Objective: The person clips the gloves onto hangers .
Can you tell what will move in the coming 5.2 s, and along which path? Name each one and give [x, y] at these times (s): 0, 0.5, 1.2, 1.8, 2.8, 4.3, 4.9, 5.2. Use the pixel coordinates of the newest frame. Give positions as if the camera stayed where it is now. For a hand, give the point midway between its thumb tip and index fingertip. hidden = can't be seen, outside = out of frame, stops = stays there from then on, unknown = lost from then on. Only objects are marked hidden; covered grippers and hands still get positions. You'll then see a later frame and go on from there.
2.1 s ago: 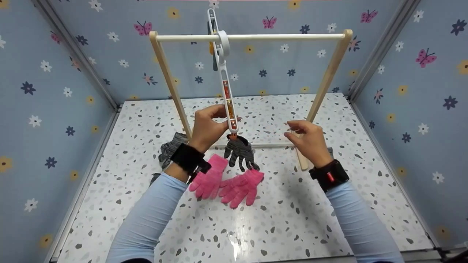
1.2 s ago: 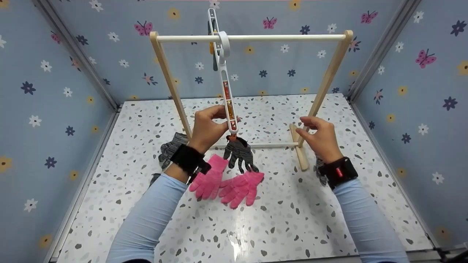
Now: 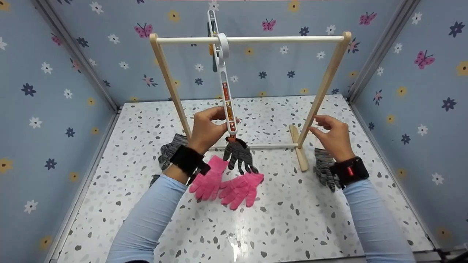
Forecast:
right hand: [307, 119] [314, 120] [321, 125] [324, 129] [326, 138] [327, 146] [325, 152] [323, 155]

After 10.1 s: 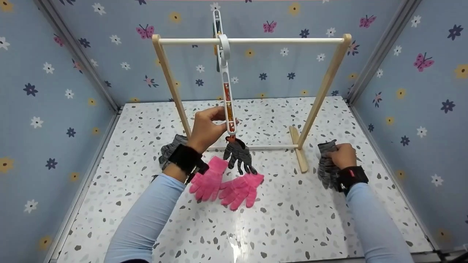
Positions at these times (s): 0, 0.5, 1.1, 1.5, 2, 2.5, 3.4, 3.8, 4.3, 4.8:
gray knit glove: [328, 164] [324, 155] [323, 151] [322, 149] [322, 147] [320, 146] [316, 144] [314, 143] [311, 142] [308, 142]
right hand: [324, 151] [320, 142] [320, 136] [320, 134] [319, 133] [318, 132] [313, 131] [311, 130] [308, 129] [305, 129]

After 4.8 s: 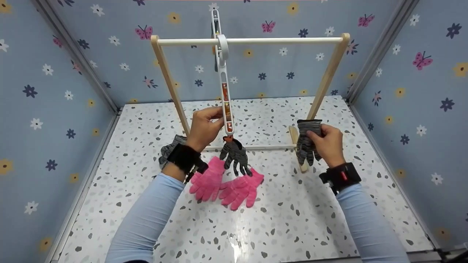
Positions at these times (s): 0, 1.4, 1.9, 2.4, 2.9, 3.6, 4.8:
gray knit glove: [307, 141] [295, 140] [289, 141] [284, 141] [279, 141] [273, 140] [261, 138]
right hand: [304, 129] [291, 128] [285, 131] [280, 131] [276, 134] [269, 131] [256, 130]

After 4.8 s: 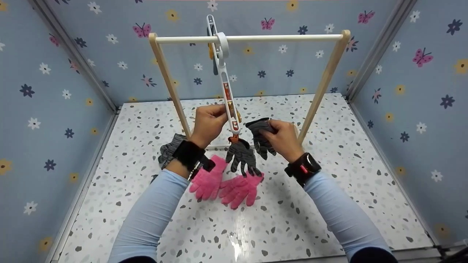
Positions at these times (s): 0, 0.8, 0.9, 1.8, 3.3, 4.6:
gray knit glove: [261, 137] [255, 136] [255, 136] [250, 133] stops
right hand: [256, 128] [249, 128] [248, 127] [243, 125] [244, 122] [253, 103]

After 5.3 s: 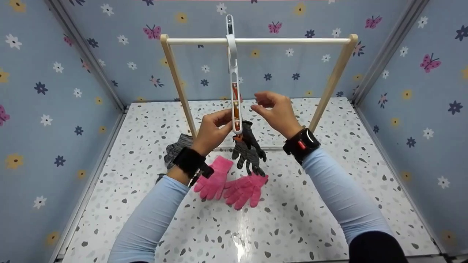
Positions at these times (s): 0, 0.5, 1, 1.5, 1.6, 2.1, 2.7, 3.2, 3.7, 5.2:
white clip hanger: [234, 76] [237, 76] [241, 76] [239, 77] [240, 77] [246, 77] [260, 77] [271, 78] [281, 78] [299, 78]
gray knit glove: [246, 155] [243, 158] [243, 161] [247, 160] [250, 159] [263, 158] [277, 157] [287, 157] [296, 158] [313, 159]
gray knit glove: [250, 138] [247, 141] [249, 143] [250, 141] [252, 139] [256, 136] [266, 136] [274, 136] [282, 136] [299, 137]
left hand: [232, 113] [229, 114] [231, 115] [233, 114] [233, 114] [230, 118] [235, 137] [242, 150] [247, 161] [248, 177]
right hand: [248, 98] [242, 95] [233, 94] [233, 94] [234, 94] [241, 95] [254, 96] [263, 97] [274, 96] [291, 98]

